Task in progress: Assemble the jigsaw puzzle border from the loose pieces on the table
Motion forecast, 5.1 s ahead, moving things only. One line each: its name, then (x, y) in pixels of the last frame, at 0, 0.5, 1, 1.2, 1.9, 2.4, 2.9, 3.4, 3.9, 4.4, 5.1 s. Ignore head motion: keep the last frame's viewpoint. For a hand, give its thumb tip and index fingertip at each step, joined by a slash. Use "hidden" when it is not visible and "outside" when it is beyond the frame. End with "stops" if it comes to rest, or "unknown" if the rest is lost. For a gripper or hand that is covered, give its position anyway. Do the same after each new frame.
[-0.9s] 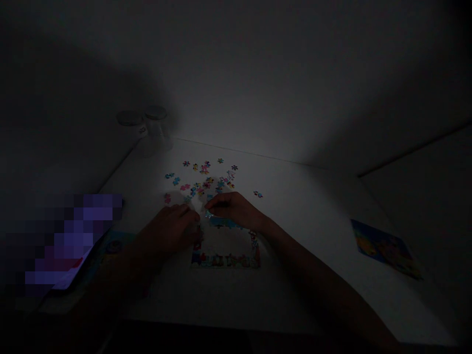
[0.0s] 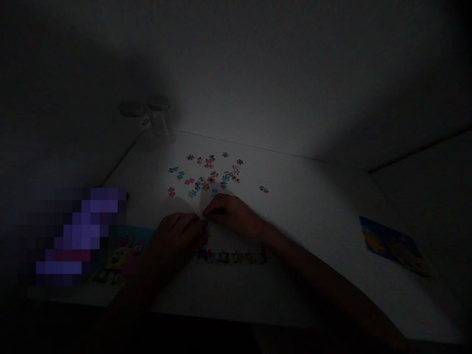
left hand: (202, 233)/(206, 226) (203, 234)/(207, 223) (202, 234)/(206, 222) (202, 236)/(207, 222) (204, 235)/(207, 222) (203, 235)/(208, 222) (205, 236)/(211, 223) (206, 236)/(212, 223) (207, 236)/(213, 223) (208, 236)/(217, 223) (210, 238)/(221, 223)
right hand: (209, 217)/(202, 219) (223, 226)/(219, 216) (224, 222)/(220, 215) (224, 216)/(220, 212) (215, 214)/(216, 213) (215, 216)/(213, 216) (226, 220)/(224, 217) (225, 222)/(222, 216) (224, 222)/(222, 218) (228, 225)/(227, 215) (230, 224)/(228, 219)

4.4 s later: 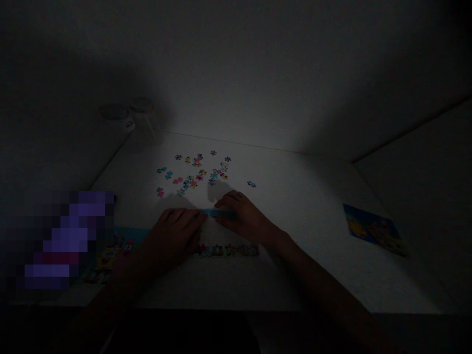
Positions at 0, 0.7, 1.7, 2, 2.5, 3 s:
left hand: (197, 231)/(206, 218) (199, 233)/(210, 218) (199, 231)/(210, 218) (197, 233)/(210, 221) (184, 233)/(200, 225) (200, 233)/(205, 221)
right hand: (217, 219)/(215, 210) (218, 218)/(217, 215) (244, 212)/(241, 211) (244, 212)/(240, 210) (245, 196)/(244, 194) (248, 191)/(245, 188)

